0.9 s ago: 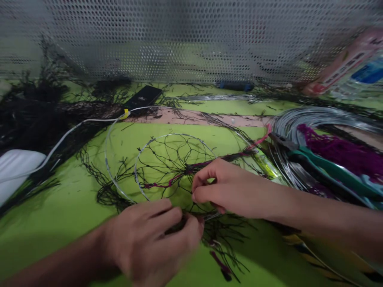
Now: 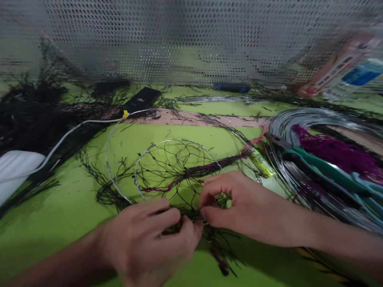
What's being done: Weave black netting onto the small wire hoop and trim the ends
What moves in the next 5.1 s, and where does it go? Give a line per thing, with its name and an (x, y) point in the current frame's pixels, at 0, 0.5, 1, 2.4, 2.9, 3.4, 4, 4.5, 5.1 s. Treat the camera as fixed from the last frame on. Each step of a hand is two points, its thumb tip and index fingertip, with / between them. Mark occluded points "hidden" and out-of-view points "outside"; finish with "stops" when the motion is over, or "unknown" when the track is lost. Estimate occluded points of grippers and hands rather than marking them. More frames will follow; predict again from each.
wire hoops with black netting: (178, 175) (176, 175) (178, 170) (173, 171) (177, 168) (180, 160) stops
left hand: (183, 232)/(191, 227) (183, 234)/(192, 224) (182, 238)/(199, 226) (187, 220)/(191, 217) (197, 207)/(193, 209) (186, 198)/(191, 200) (185, 204)/(181, 217) (183, 202)/(183, 215) (189, 199)/(190, 208)
right hand: (205, 210)/(207, 221) (205, 201)/(204, 210) (202, 200)/(199, 207) (199, 196)/(195, 205) (202, 202)/(195, 202) (202, 194)/(196, 197) (198, 198)/(201, 207) (202, 195)/(197, 204) (205, 213)/(200, 218)

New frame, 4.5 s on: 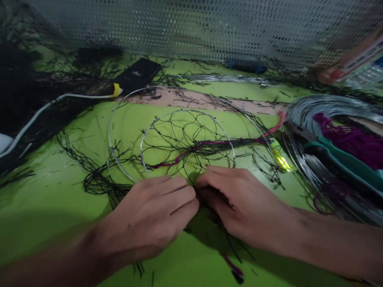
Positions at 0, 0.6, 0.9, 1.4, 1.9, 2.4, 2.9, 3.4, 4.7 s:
wire hoops with black netting: (187, 150) (189, 149) (189, 151) (190, 155) (190, 154) (188, 156) (192, 153) (190, 152) (197, 150)
left hand: (191, 200)/(188, 214) (196, 196)/(197, 205) (198, 193)/(198, 203) (202, 193)/(200, 198) (199, 203)/(213, 193) (199, 218)/(210, 203) (199, 189)/(203, 187) (199, 182)/(213, 179) (211, 207)/(212, 193)
right hand: (210, 190)/(205, 201) (216, 213)/(208, 217) (218, 224)/(209, 219) (222, 200)/(212, 201) (220, 202)/(215, 205) (218, 203)/(219, 205) (221, 207)/(219, 205) (221, 200)/(222, 199) (219, 197)/(224, 212)

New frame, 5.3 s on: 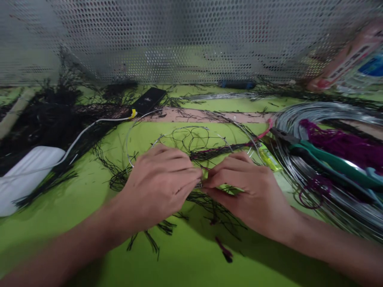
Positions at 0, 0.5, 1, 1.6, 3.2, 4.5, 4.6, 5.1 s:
wire hoops with black netting: (190, 150) (187, 154) (183, 155) (187, 156) (183, 157) (189, 157) stops
left hand: (199, 172)/(200, 178) (192, 176)/(193, 176) (187, 170)/(192, 169) (198, 183)/(202, 182) unknown
right hand: (206, 183)/(209, 192) (206, 183)/(208, 185) (205, 184)/(203, 185) (207, 181)/(211, 188) (211, 183)/(209, 187) (207, 187)/(205, 188) stops

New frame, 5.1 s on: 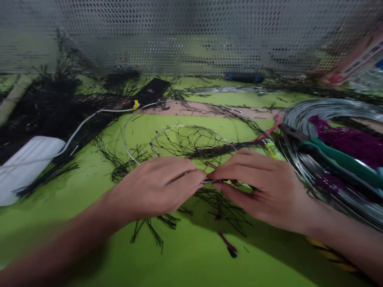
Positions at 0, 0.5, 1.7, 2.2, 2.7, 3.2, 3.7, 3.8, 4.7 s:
wire hoops with black netting: (194, 150) (193, 153) (206, 153) (213, 155) (202, 159) (193, 151) (180, 148) (179, 146) (180, 154)
left hand: (197, 179)/(200, 179) (204, 190)/(203, 186) (208, 177)/(213, 170) (211, 182)/(216, 176) (210, 185)/(218, 189) (197, 171)/(202, 167) (188, 169)/(191, 173) (187, 168)/(189, 172) (194, 178)/(191, 187)
right hand: (217, 181)/(212, 182) (219, 186)/(222, 193) (210, 189)/(220, 193) (215, 196)/(215, 194) (220, 190)/(240, 201) (237, 184)/(238, 177) (208, 171)/(201, 162) (209, 172)/(199, 164) (206, 172)/(208, 175)

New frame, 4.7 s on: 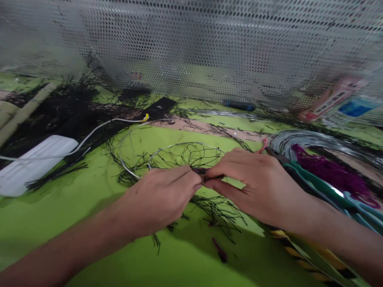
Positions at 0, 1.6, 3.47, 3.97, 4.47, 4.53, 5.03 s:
wire hoops with black netting: (187, 162) (186, 165) (183, 162) (202, 144) (206, 118) (204, 113) (208, 28)
green-handled pliers: (302, 173) (302, 173) hidden hidden (259, 185) (250, 177) (230, 140)
left hand: (197, 181)/(193, 190) (186, 197)/(190, 201) (197, 189)/(193, 200) (212, 165)/(215, 177) (207, 128)/(205, 135) (205, 120)/(205, 126) (191, 33)/(191, 50)

